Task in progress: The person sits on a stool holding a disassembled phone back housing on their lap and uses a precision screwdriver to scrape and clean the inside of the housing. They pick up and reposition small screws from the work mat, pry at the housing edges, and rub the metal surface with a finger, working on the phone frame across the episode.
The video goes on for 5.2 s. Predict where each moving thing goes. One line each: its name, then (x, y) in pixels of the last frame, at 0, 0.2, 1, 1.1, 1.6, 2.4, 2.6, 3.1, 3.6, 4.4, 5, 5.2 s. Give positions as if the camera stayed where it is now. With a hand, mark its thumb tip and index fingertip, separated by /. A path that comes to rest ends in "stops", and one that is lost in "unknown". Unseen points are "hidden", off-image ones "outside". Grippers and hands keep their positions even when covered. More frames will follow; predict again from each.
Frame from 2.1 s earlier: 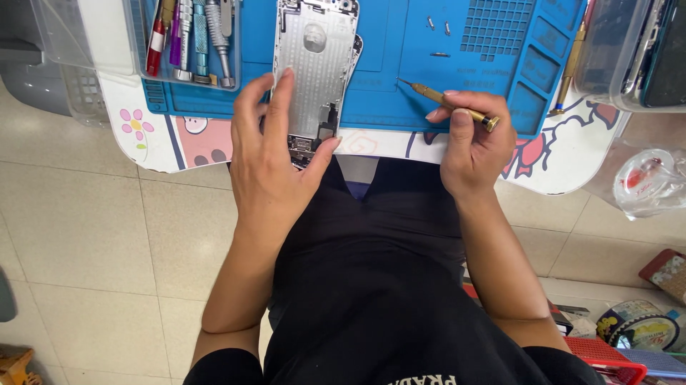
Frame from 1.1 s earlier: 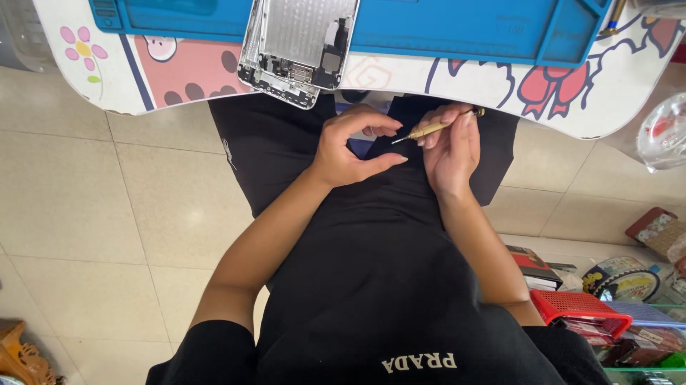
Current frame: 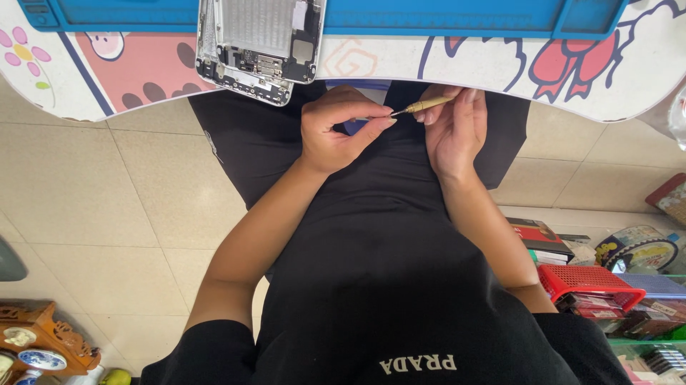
silver phone back housing with black components: (268, 32) (268, 32) (268, 32) (268, 32) (268, 32) (268, 32) (268, 32) (268, 32) (268, 32) outside (438, 223) (438, 236)
gold precision screwdriver: (433, 103) (438, 96) (428, 101) (427, 100) (424, 101) (423, 101) (421, 101) (420, 105) (465, 142) (496, 169) (588, 333) (591, 354)
left hand: (391, 121)/(385, 110) (389, 114)/(384, 103) (386, 114)/(382, 103) (386, 113)/(381, 102) (387, 115)/(380, 103) (387, 116)/(379, 105) (386, 116)/(377, 105) (378, 138)/(359, 99) (331, 79)/(266, 37) outside (386, 324)/(428, 164) (369, 321)/(435, 183)
right hand: (475, 90)/(448, 96) (483, 88)/(458, 87) (468, 90)/(443, 85) (468, 91)/(443, 85) (466, 91)/(440, 87) (462, 92)/(438, 87) (461, 92)/(437, 89) (459, 94)/(438, 87) (479, 138)/(473, 134) (514, 173)/(508, 165) (618, 372)/(606, 326) outside/(614, 342)

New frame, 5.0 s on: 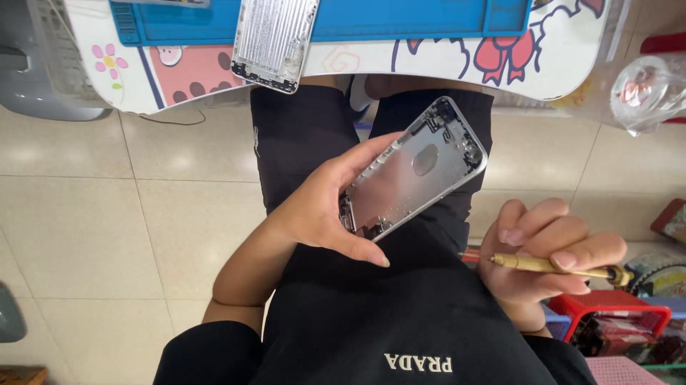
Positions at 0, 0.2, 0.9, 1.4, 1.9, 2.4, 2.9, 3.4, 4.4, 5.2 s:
silver phone back housing with black components: (409, 171) (416, 197) (409, 194) (427, 196) (436, 211) (434, 207) (431, 204) (427, 200) (421, 189) (416, 188)
gold precision screwdriver: (552, 266) (560, 285) (445, 238) (439, 231) (433, 224) (432, 221) (423, 216) (417, 210) (419, 204) (427, 201)
left hand: (380, 264)/(401, 140) (367, 270)/(412, 162) (366, 142)/(431, 170) (376, 151)/(440, 167) (377, 177)/(421, 196) (375, 176)/(417, 199) (371, 175)/(417, 190) (367, 167)/(418, 183) (366, 152)/(421, 166) (364, 150)/(421, 161)
right hand: (581, 291)/(565, 258) (594, 314)/(575, 271) (442, 242)/(460, 227) (432, 233)/(436, 217) (435, 231)/(440, 210) (434, 231)/(439, 212) (426, 223)/(428, 203) (418, 215)/(423, 197) (410, 217)/(425, 191) (412, 206)/(431, 168)

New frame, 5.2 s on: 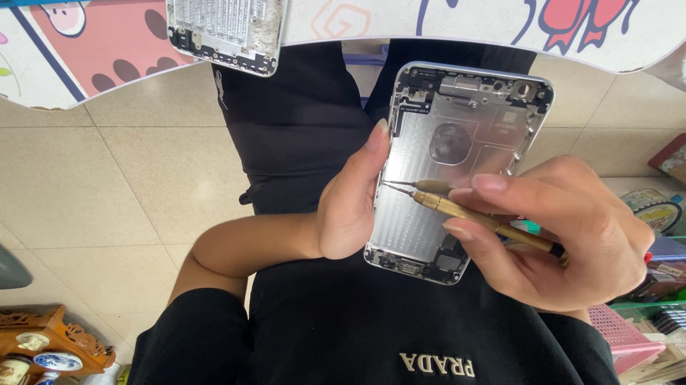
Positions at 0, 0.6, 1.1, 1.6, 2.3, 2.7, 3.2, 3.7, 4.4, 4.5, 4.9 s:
silver phone back housing with black components: (449, 173) (441, 171) (432, 141) (525, 46) outside outside outside outside outside outside outside
gold precision screwdriver: (477, 219) (481, 221) (581, 180) (598, 81) (610, 5) outside outside outside (634, 74) (605, 105) (521, 144)
left hand: (381, 124)/(461, 140) (373, 119)/(454, 137) (396, 98)/(469, 93) (524, 29)/outside (520, 112)/outside (511, 112)/outside (500, 76)/outside (498, 78)/outside (516, 74)/outside (509, 86)/outside (482, 152)/(476, 108)
right hand: (450, 216)/(493, 175) (449, 223)/(505, 177) (546, 182)/(605, 150) (628, 83)/(643, 65) (622, 5)/(665, 5) outside outside outside (627, 61)/(661, 52) (586, 92)/(619, 84) (516, 148)/(536, 135)

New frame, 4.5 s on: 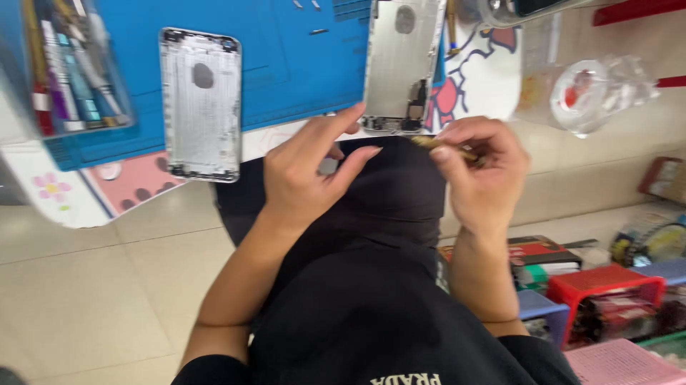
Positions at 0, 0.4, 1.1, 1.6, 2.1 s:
gold precision screwdriver: (450, 150) (400, 186) (420, 178) (450, 197) (425, 204)
left hand: (377, 152)/(356, 106) (355, 198)/(337, 175) (345, 201)/(333, 188) (346, 203)/(332, 191) (351, 210)/(338, 195)
right hand: (434, 144)/(454, 136) (394, 190)/(411, 178) (442, 180)/(426, 168) (463, 206)/(447, 194) (458, 218)/(427, 199)

